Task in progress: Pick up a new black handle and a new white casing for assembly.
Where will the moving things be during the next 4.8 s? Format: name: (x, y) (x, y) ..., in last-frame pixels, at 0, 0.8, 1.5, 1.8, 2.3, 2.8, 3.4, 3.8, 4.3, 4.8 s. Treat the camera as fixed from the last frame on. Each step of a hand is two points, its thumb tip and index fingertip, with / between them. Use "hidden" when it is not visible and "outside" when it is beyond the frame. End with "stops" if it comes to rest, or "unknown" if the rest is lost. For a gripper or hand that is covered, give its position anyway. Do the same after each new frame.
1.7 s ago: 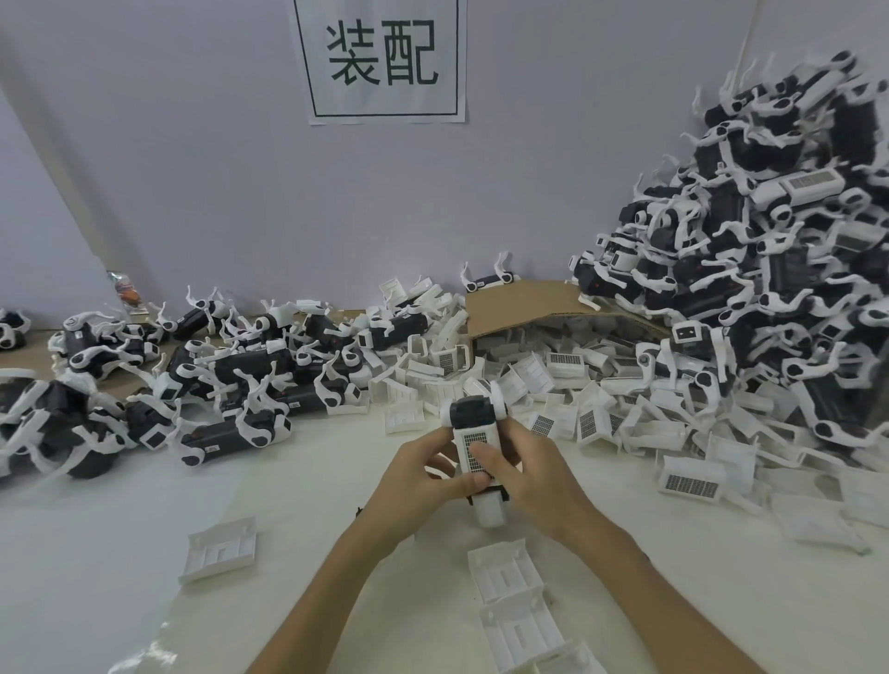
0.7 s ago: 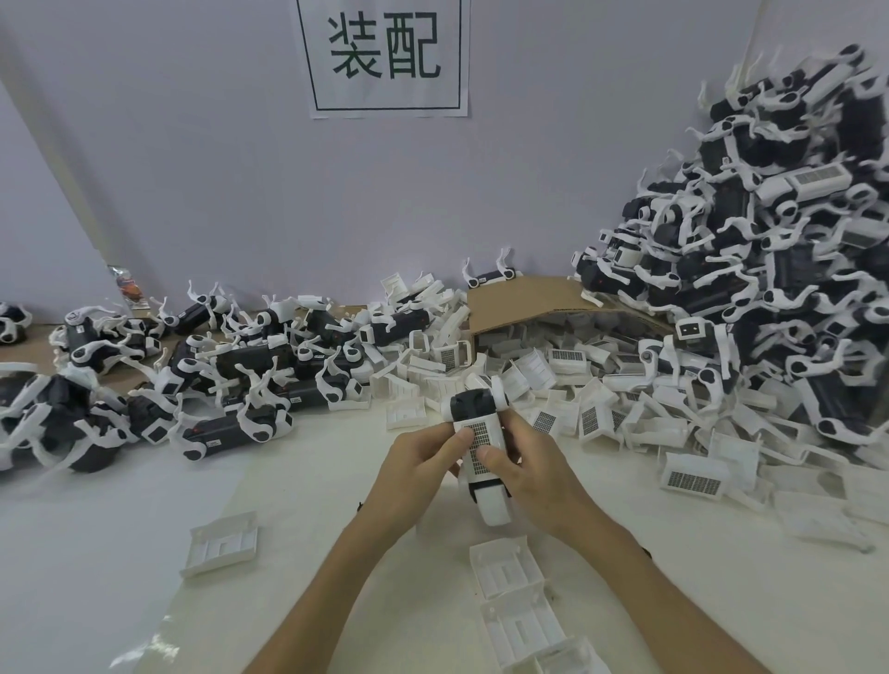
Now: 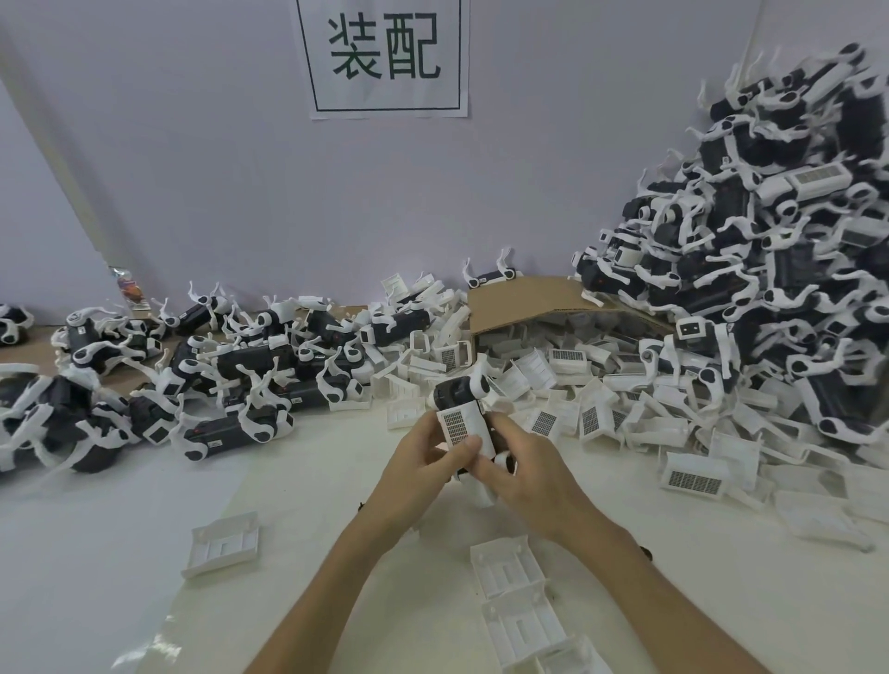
black handle with white casing fitted: (465, 424) (428, 438) (433, 436) (438, 429) (453, 434) (467, 436) (452, 417) (464, 428) outside hidden
left hand: (476, 433)/(474, 416) (457, 418)/(440, 412) (442, 413)/(441, 401) (448, 418)/(436, 404) (438, 468)/(453, 403) (446, 471)/(444, 395) (437, 433)/(412, 385) (365, 390)/(386, 379) (321, 405)/(351, 406) (321, 402)/(349, 405)
right hand: (461, 450)/(458, 431) (449, 465)/(450, 428) (434, 487)/(451, 427) (443, 476)/(470, 405) (448, 475)/(467, 402) (448, 475)/(469, 403) (471, 452)/(482, 406) (485, 414)/(479, 432) (726, 48)/(698, 82) (443, 477)/(438, 446)

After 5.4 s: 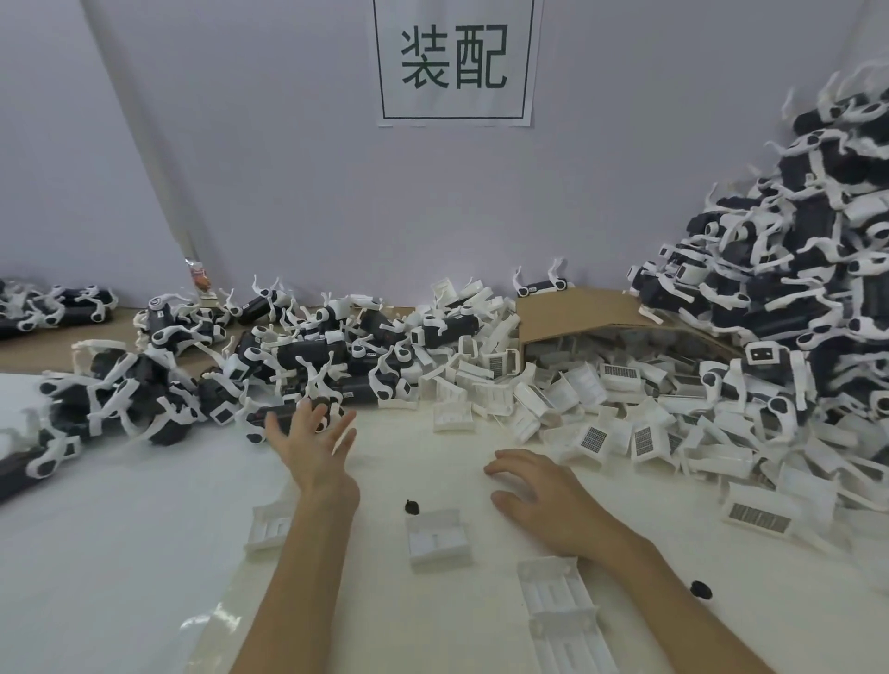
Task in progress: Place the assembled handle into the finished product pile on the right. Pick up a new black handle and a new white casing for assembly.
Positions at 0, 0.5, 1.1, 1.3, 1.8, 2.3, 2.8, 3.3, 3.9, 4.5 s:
black handle with white legs: (294, 418) (381, 428) (450, 461) (458, 440) (438, 403) (430, 399) (446, 399) (497, 413) (522, 435) (531, 441)
white plastic casing: (554, 586) (554, 586) (533, 558) (527, 489) (550, 643) (592, 614) (551, 460) (564, 446) (580, 444) (549, 420)
white plastic casing: (572, 645) (572, 645) (572, 645) (572, 645) outside (538, 606) (516, 457) hidden hidden hidden
white plastic casing: outside outside outside outside outside outside (506, 488) (502, 487) hidden hidden
left hand: (308, 401)/(281, 405) (378, 400)/(389, 411) (464, 484)/(461, 434) (451, 449)/(459, 414) (447, 416)/(429, 381) (443, 409)/(425, 379) (450, 409)/(443, 394) (478, 402)/(496, 416) (507, 433)/(518, 436) (517, 433)/(528, 427)
right hand: (492, 486)/(482, 464) (493, 486)/(483, 473) (512, 542)/(522, 538) (518, 471)/(527, 478) (506, 624)/(497, 641) (558, 604)/(570, 620) (545, 448)/(532, 440) (569, 435)/(552, 408) (573, 426)/(562, 398) (547, 443)/(547, 399)

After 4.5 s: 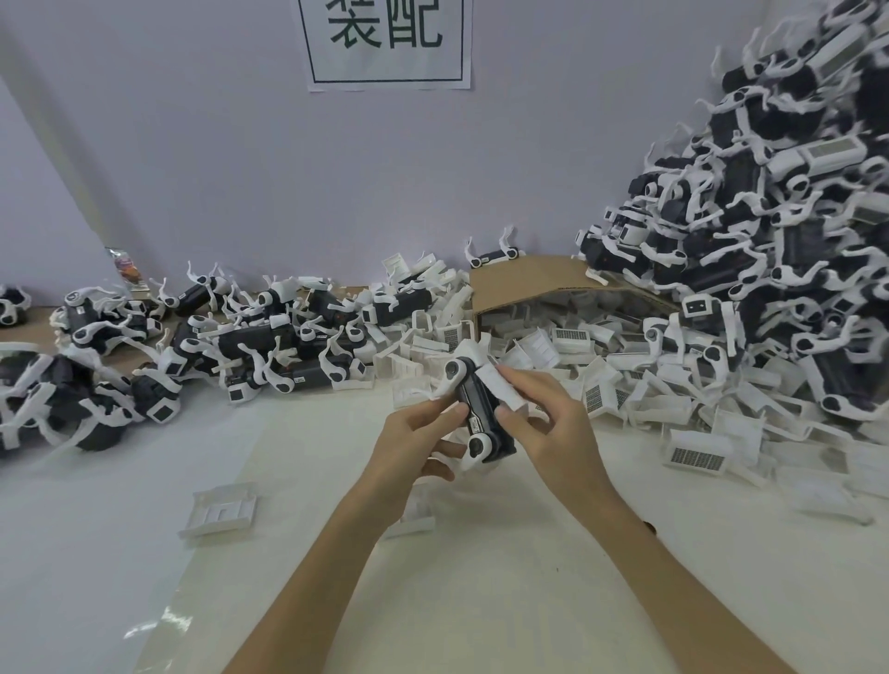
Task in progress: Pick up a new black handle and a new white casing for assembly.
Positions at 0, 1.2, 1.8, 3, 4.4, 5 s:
black handle with white legs: (481, 407) (460, 398) (481, 402) (455, 398) (452, 395) (493, 360)
white plastic casing: (500, 386) (460, 383) (486, 388) (452, 381) (445, 381) (484, 352)
left hand: (469, 402)/(479, 395) (450, 396)/(450, 388) (474, 405)/(471, 407) (436, 387)/(459, 383) (424, 375)/(451, 377) (354, 388)/(367, 375)
right hand: (499, 408)/(497, 366) (448, 467)/(462, 370) (469, 435)/(484, 363) (490, 421)/(476, 392) (475, 419)/(470, 379) (517, 353)/(501, 359)

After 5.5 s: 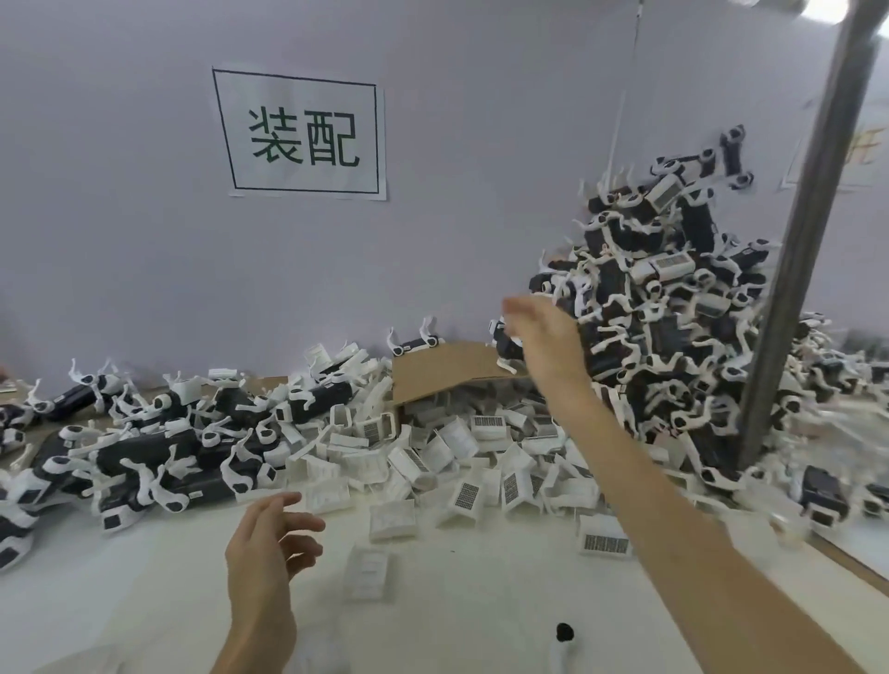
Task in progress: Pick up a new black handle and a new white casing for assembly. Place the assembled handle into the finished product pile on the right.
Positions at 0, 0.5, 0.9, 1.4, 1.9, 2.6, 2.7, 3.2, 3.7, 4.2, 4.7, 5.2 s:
black handle with white legs: (213, 485) (213, 485) (213, 485) (230, 477) (280, 498) (355, 518) (369, 520) (402, 531) (382, 525) (381, 518) stops
white plastic casing: (367, 573) (374, 569) (399, 570) (396, 561) (415, 519) (440, 520) (436, 526) (434, 531) (413, 498) (391, 511) stops
left hand: (282, 499)/(302, 498) (282, 513)/(283, 497) (259, 501)/(214, 483) (262, 479)/(221, 457) (262, 468)/(274, 482) (320, 492)/(326, 495) (347, 507)/(363, 494) (389, 513)/(366, 505) (369, 503)/(342, 499) (362, 500)/(338, 501) (361, 506)/(345, 505) (395, 501)/(358, 469)
right hand: (507, 313)/(497, 299) (363, 590)/(353, 540) (376, 591)/(393, 562) (385, 541)/(399, 543) (411, 489)/(402, 541) (431, 511)/(440, 506) (430, 521)/(431, 504) (427, 507)/(420, 504) (382, 522)/(419, 474) (410, 501)/(392, 477) (403, 506)/(390, 491) (379, 524)/(389, 492)

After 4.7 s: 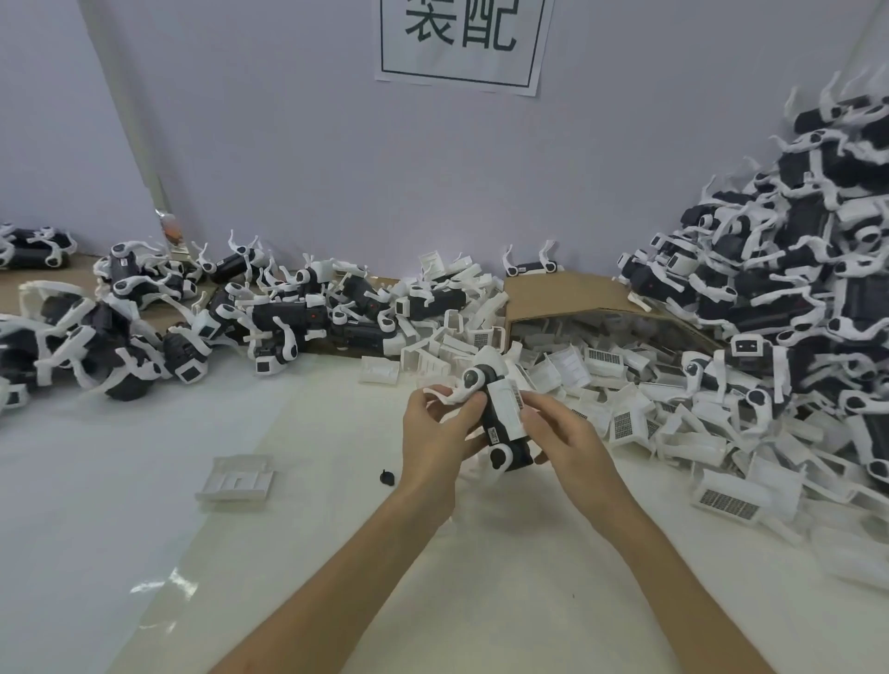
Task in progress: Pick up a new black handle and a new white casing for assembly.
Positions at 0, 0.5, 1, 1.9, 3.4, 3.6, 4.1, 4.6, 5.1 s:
black handle with white legs: (501, 416) (509, 415) (502, 421) (530, 421) (477, 424) (470, 424) (471, 424) (488, 416) (512, 426)
white plastic casing: (507, 409) (512, 412) (501, 418) (533, 425) (473, 413) (467, 413) (468, 412) (487, 410) (512, 426)
left hand: (479, 400)/(462, 396) (519, 401)/(478, 367) (503, 406)/(490, 378) (540, 453)/(514, 381) (457, 383)/(488, 397) (454, 379)/(485, 407) (455, 378)/(482, 404) (488, 383)/(486, 365) (533, 418)/(518, 360)
right hand: (520, 410)/(509, 393) (503, 417)/(511, 393) (506, 418)/(504, 394) (542, 391)/(525, 397) (499, 432)/(494, 398) (490, 442)/(489, 399) (486, 437)/(505, 366) (509, 413)/(514, 379) (535, 400)/(532, 382)

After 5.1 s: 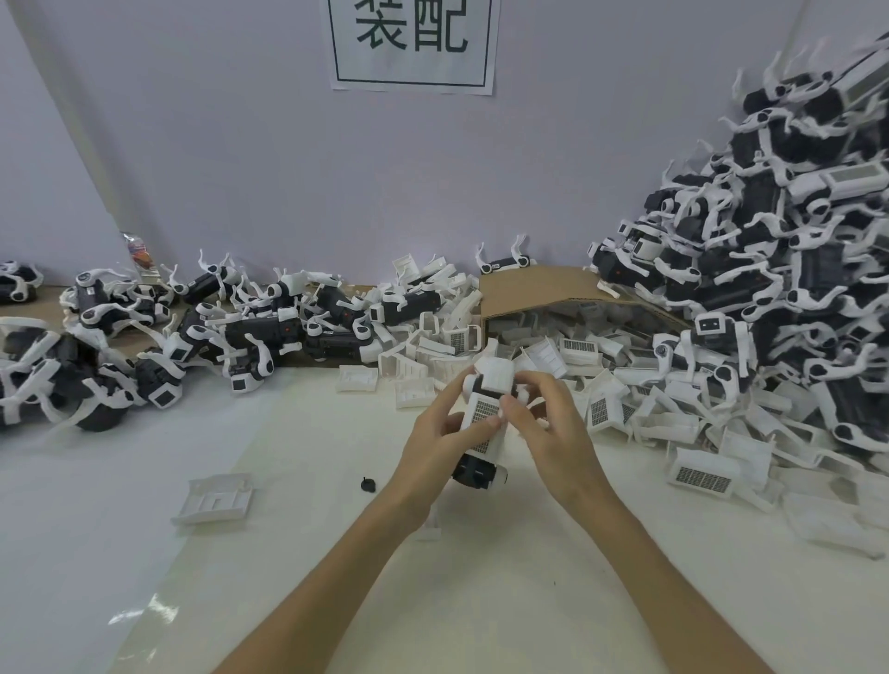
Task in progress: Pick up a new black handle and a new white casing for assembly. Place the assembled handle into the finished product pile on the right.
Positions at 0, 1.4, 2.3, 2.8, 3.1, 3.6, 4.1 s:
black handle with white legs: (483, 422) outside hidden hidden hidden hidden hidden
black handle with white legs: (263, 331) (263, 331) (263, 331) (263, 331) (293, 333) (324, 371) (319, 389)
white plastic casing: hidden (485, 430) (501, 406) (504, 400) (506, 402) (496, 401) (504, 403)
left hand: (504, 412)/(486, 357) (406, 389)/(433, 395) (401, 392)/(398, 365) (316, 346)/(306, 274) (322, 349)/(315, 332) (328, 332)/(329, 334) (332, 380)/(328, 371)
right hand: (504, 395)/(502, 378) (614, 234)/(606, 223) (486, 431)/(501, 395) (485, 416)/(500, 388) (486, 417)/(500, 386) (477, 421)/(490, 384) (491, 429)/(489, 381)

